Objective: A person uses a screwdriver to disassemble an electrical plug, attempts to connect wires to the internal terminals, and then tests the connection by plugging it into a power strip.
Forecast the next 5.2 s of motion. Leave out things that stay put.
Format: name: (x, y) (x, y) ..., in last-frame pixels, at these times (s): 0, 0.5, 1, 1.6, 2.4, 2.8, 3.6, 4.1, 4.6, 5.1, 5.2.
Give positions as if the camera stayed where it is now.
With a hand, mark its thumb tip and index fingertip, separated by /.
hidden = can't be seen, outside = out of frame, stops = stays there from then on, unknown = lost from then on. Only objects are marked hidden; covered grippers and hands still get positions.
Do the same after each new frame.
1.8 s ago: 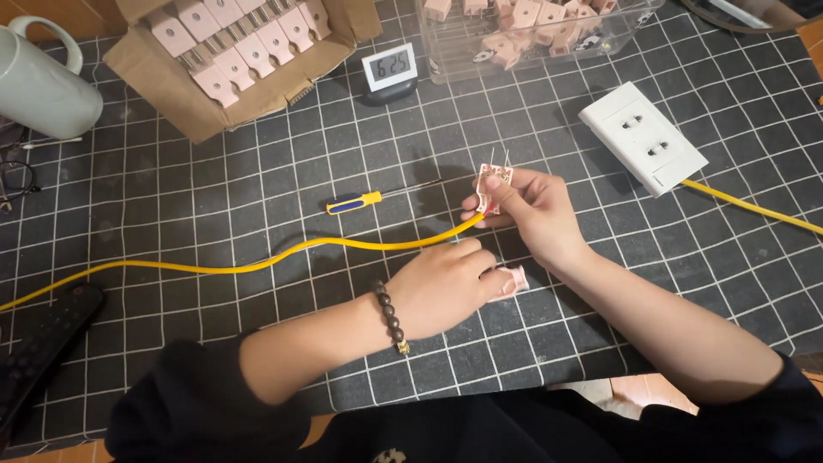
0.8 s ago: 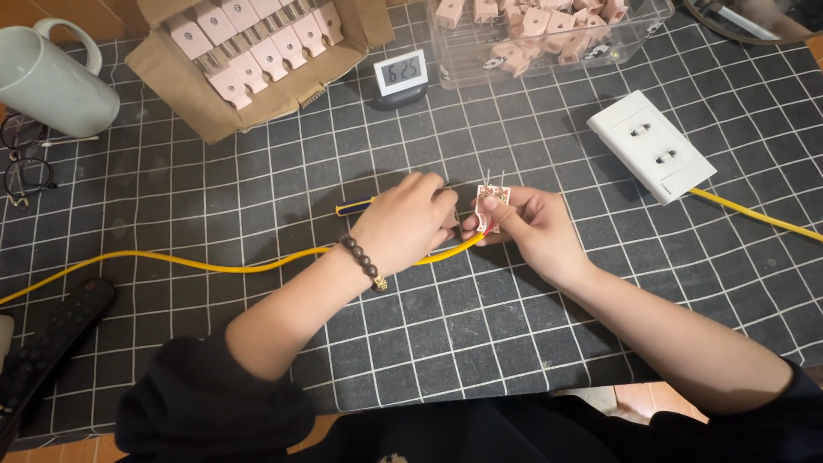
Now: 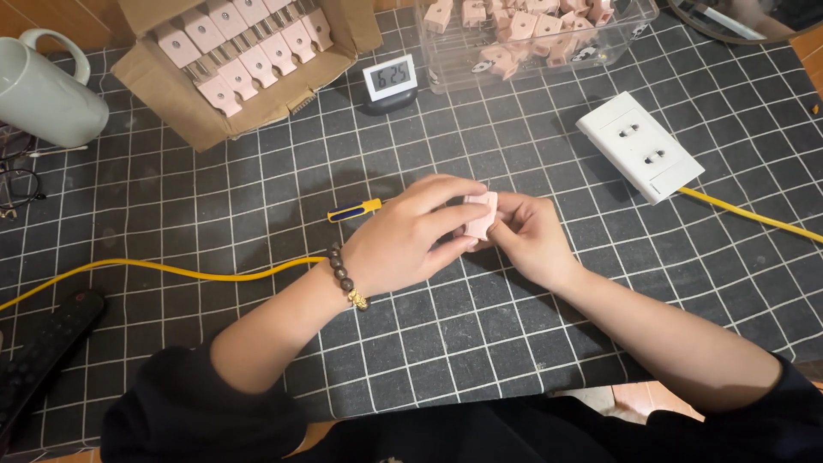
pink two-pin plug body: (484, 219) (485, 211) (485, 215) (439, 360) (478, 216) (476, 211) (449, 184) (461, 198) (473, 209) stops
pink plug cover: (480, 215) (484, 205) (486, 210) (439, 362) (478, 214) (476, 209) (449, 182) (461, 198) (473, 209) (470, 203) (471, 202)
yellow power cable: (257, 275) (262, 275) (260, 278) (235, 286) (249, 289) (253, 269) (249, 268) (253, 275) (253, 275) (257, 269) (257, 268)
left hand: (471, 239)/(487, 214) (472, 236)/(487, 214) (476, 244)/(492, 199) (469, 249)/(486, 226) (450, 196)/(457, 185) (467, 225)/(468, 217) (452, 191)/(446, 174) (463, 205)/(463, 180) (469, 214)/(468, 183) stops
right hand: (472, 213)/(460, 215) (481, 227)/(462, 203) (468, 216)/(460, 212) (448, 354)/(424, 341) (460, 238)/(457, 217) (461, 234)/(465, 185) (491, 195)/(485, 167) (490, 184)/(490, 179) (478, 198)/(469, 207) (468, 224)/(453, 201) (469, 224)/(455, 200)

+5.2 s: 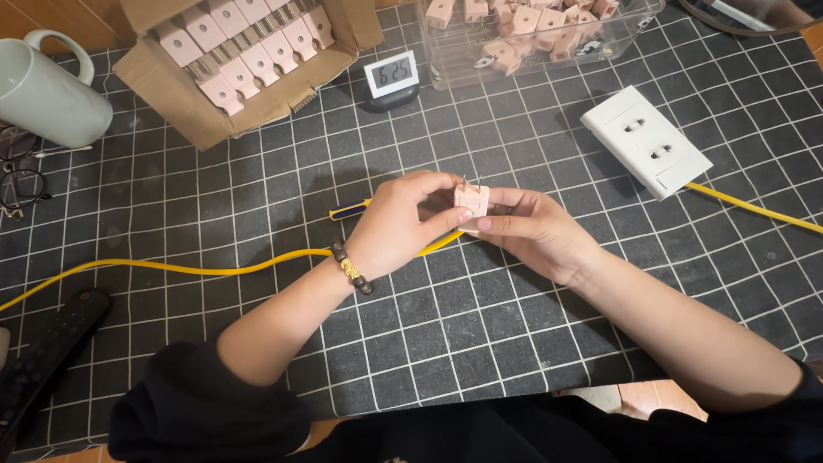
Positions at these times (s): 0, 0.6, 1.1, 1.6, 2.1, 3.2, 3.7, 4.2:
pink two-pin plug body: (472, 202) (489, 190) (491, 186) (490, 188) (486, 193) (488, 191) stops
pink plug cover: (472, 201) (489, 190) (491, 186) (490, 188) (486, 193) (487, 191) stops
yellow and blue screwdriver: (355, 208) (379, 201) (419, 159) (431, 210) (462, 205) (453, 215) (443, 218) (415, 188)
yellow power cable: (257, 268) (221, 272) (206, 270) (239, 270) (266, 263) (263, 263) (263, 263) (242, 266)
left hand: (467, 210)/(467, 182) (373, 222)/(382, 193) (403, 177)/(421, 158) (439, 218)/(412, 224) (464, 242)/(449, 198) (438, 227)/(451, 223) (467, 233)/(427, 210) (417, 192)/(420, 186)
right hand: (470, 223)/(457, 199) (488, 187)/(472, 194) (486, 210)/(480, 190) (483, 211)/(480, 198) (475, 215)/(484, 204) (477, 212)/(489, 208) (476, 210)/(488, 207) (482, 205)/(480, 194)

